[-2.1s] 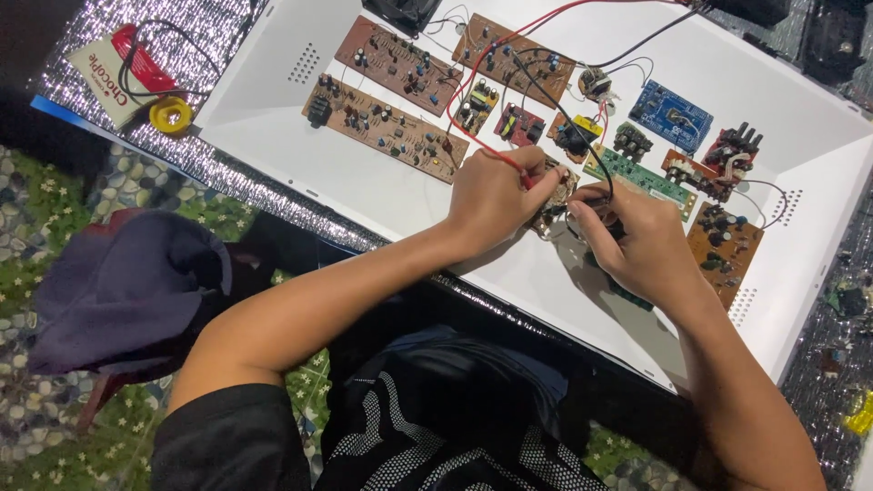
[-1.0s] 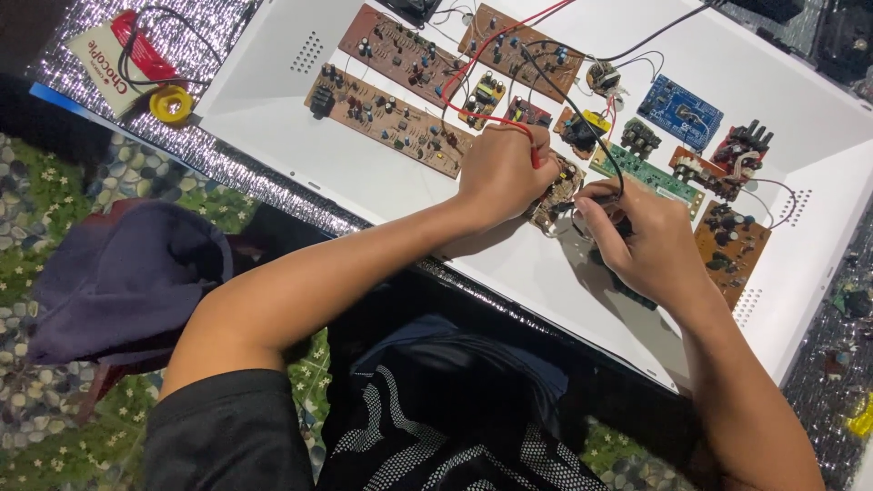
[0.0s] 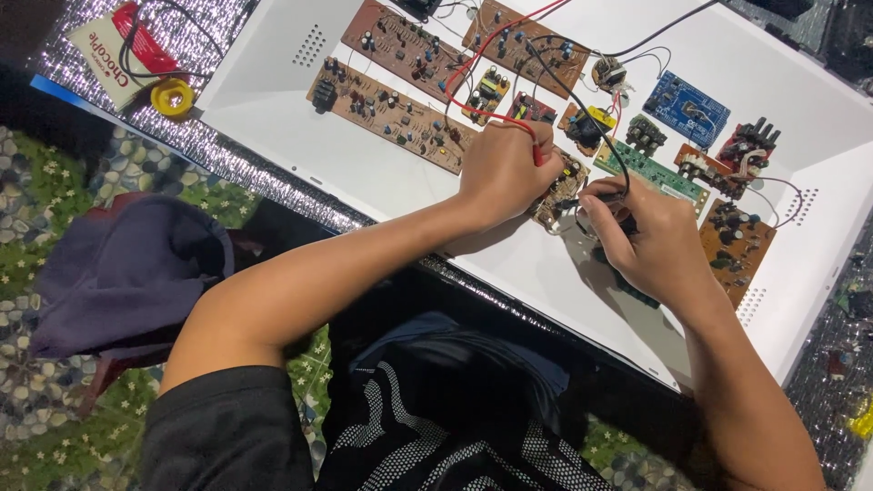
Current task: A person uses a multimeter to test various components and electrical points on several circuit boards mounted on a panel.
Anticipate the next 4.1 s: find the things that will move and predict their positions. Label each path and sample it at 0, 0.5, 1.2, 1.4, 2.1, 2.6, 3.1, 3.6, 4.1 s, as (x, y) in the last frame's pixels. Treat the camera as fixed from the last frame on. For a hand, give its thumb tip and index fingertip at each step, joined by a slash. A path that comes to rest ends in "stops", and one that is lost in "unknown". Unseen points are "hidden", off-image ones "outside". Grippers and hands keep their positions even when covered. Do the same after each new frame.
red multimeter probe with lead: (539, 157) (537, 157) (534, 160) (535, 160) (536, 161) (535, 162) (536, 159) (551, 146) (561, 145)
left hand: (545, 154)/(538, 173) (544, 153)/(538, 173) (538, 155)/(536, 175) (542, 154)/(528, 171) (545, 154)/(530, 174) (546, 152)/(529, 175) (546, 154)/(532, 173) (556, 157)/(538, 169) (567, 161)/(551, 165)

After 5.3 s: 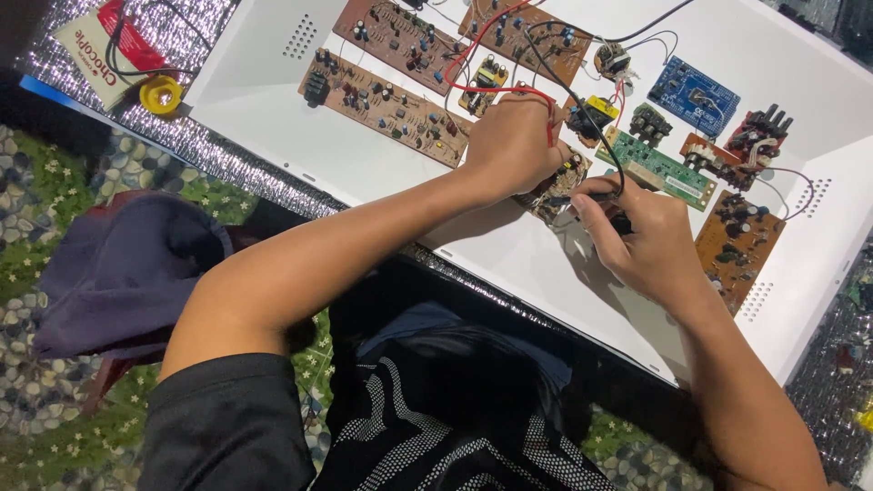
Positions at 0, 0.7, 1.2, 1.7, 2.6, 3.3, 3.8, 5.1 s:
red multimeter probe with lead: (551, 135) (547, 131) (522, 132) (513, 132) stops
black multimeter probe with lead: (593, 198) (600, 198) (622, 173) (582, 175) stops
left hand: (547, 146)/(544, 157) (548, 142)/(539, 155) (531, 135)/(523, 153) (524, 130)/(515, 149) stops
right hand: (578, 197)/(579, 194) (582, 199)/(582, 194) (607, 173)/(602, 171) (566, 171)/(565, 165) (559, 178)/(562, 166) stops

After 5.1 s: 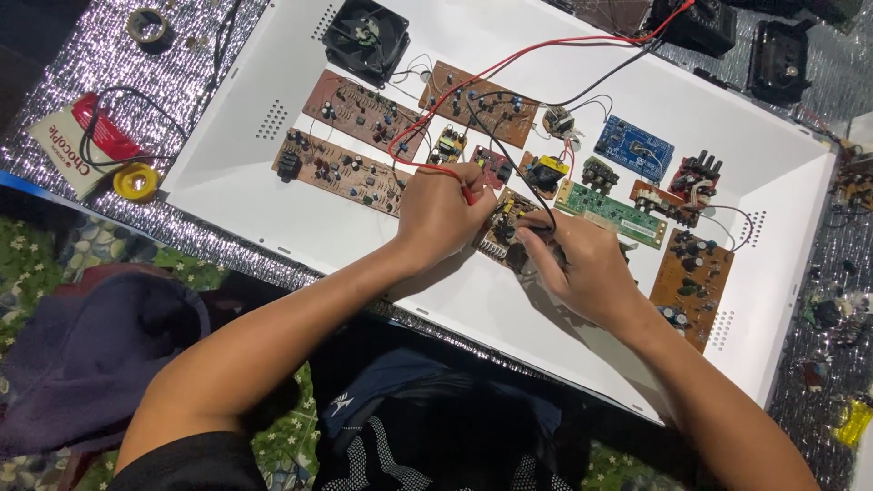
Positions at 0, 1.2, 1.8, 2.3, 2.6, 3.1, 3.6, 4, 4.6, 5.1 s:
red multimeter probe with lead: (469, 195) (466, 193) (468, 194) (471, 194) (472, 192) (478, 189) (483, 186) (489, 190) (492, 196) (491, 197)
black multimeter probe with lead: (539, 232) (546, 222) (547, 222) (557, 221) stops
left hand: (482, 193)/(474, 210) (483, 183)/(476, 206) (483, 185)/(477, 209) (493, 183)/(481, 208) (494, 181)/(483, 206) (504, 178)/(492, 202) (507, 178)/(495, 197) (514, 176)/(500, 200) (512, 186)/(499, 208) (513, 186)/(499, 209)
right hand: (516, 232)/(518, 221) (530, 221)/(531, 213) (531, 224)/(530, 214) (541, 218)/(541, 216) stops

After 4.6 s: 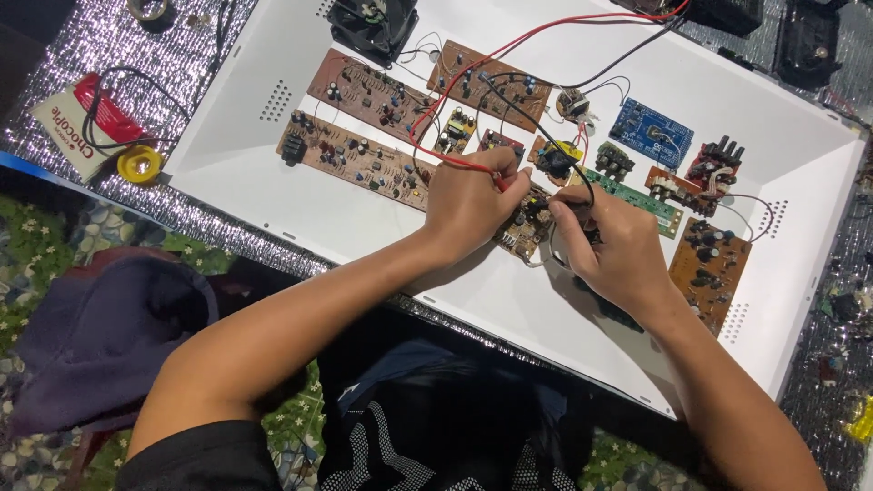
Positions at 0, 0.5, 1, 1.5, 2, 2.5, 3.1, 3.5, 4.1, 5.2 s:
red multimeter probe with lead: (501, 181) (499, 183) (503, 186) (503, 186) (505, 187) (503, 186) (502, 186) (501, 186) (501, 185) (496, 150)
black multimeter probe with lead: (572, 206) (571, 206) (570, 206) (573, 206) (571, 206) (572, 205) (572, 206) (572, 206) (573, 206) (614, 193)
left hand: (522, 171)/(507, 194) (523, 171)/(507, 196) (520, 177)/(508, 200) (520, 178)/(508, 201) (522, 179)/(511, 200) (520, 178)/(508, 200) (520, 176)/(507, 200) (520, 176)/(508, 200) (522, 178)/(507, 202) (529, 134)/(507, 166)
right hand: (551, 205)/(556, 202) (551, 202)/(555, 202) (550, 202)/(554, 202) (553, 202)/(557, 202) (551, 203)/(555, 201) (553, 204)/(557, 202) (552, 206)/(557, 204) (552, 205)/(556, 205) (555, 203)/(558, 203) (597, 191)/(598, 187)

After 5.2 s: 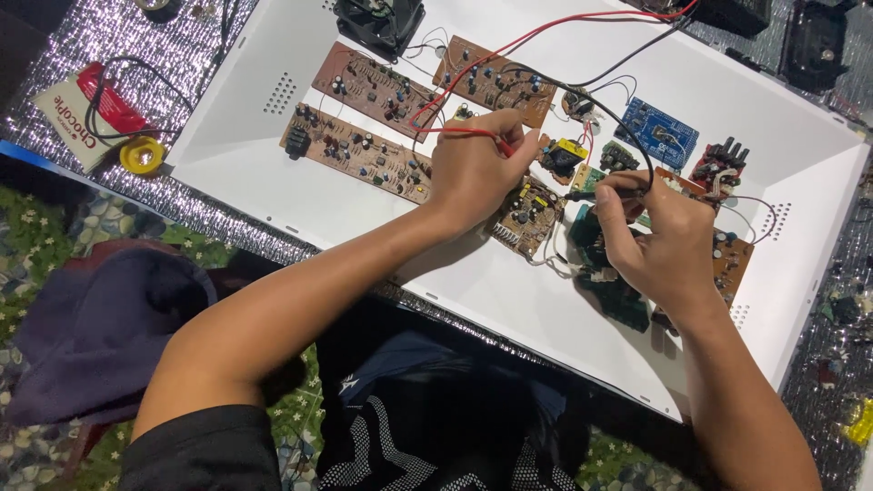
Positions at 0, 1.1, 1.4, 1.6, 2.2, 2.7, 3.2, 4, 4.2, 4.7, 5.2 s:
red multimeter probe with lead: (503, 147) (527, 161) (528, 141) (531, 144) (529, 148) (526, 151) (528, 149) stops
black multimeter probe with lead: (621, 192) (604, 188) (630, 182) (619, 182) (607, 184) (607, 182) (610, 183) (604, 173) stops
left hand: (537, 132)/(514, 164) (552, 150)/(536, 174) (554, 130)/(538, 156) (556, 132)/(539, 159) (554, 137)/(538, 164) (548, 138)/(534, 165) (549, 137)/(533, 164) (548, 131)/(526, 152) (543, 135)/(521, 152) (542, 134)/(529, 156) (537, 138)/(529, 156)
right hand: (604, 190)/(605, 186) (590, 185)/(591, 184) (614, 176)/(612, 174) (602, 179)/(601, 177) (595, 181)/(592, 180) (596, 180)/(593, 180) (598, 179)/(594, 175) (593, 176)/(597, 166) (596, 179)/(597, 168) (596, 167)/(590, 167) (596, 168)/(591, 166)

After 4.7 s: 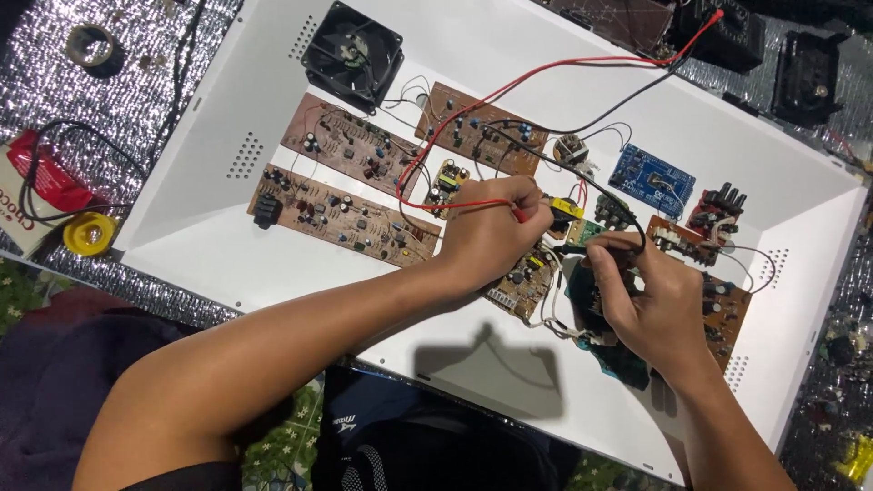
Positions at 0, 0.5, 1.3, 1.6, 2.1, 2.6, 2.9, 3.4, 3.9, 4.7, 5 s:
red multimeter probe with lead: (521, 213) (519, 213) (518, 212) (517, 213) (517, 214) (518, 213) (519, 213) (521, 215) (521, 214) (493, 211) (491, 214)
left hand: (537, 204)/(525, 230) (532, 205)/(524, 228) (530, 206)/(524, 227) (532, 206)/(523, 227) (530, 207)/(526, 229) (532, 208)/(525, 229) (533, 209)/(527, 228) (534, 210)/(530, 230) (535, 209)/(530, 230) (516, 201)/(507, 229) (515, 205)/(503, 228)

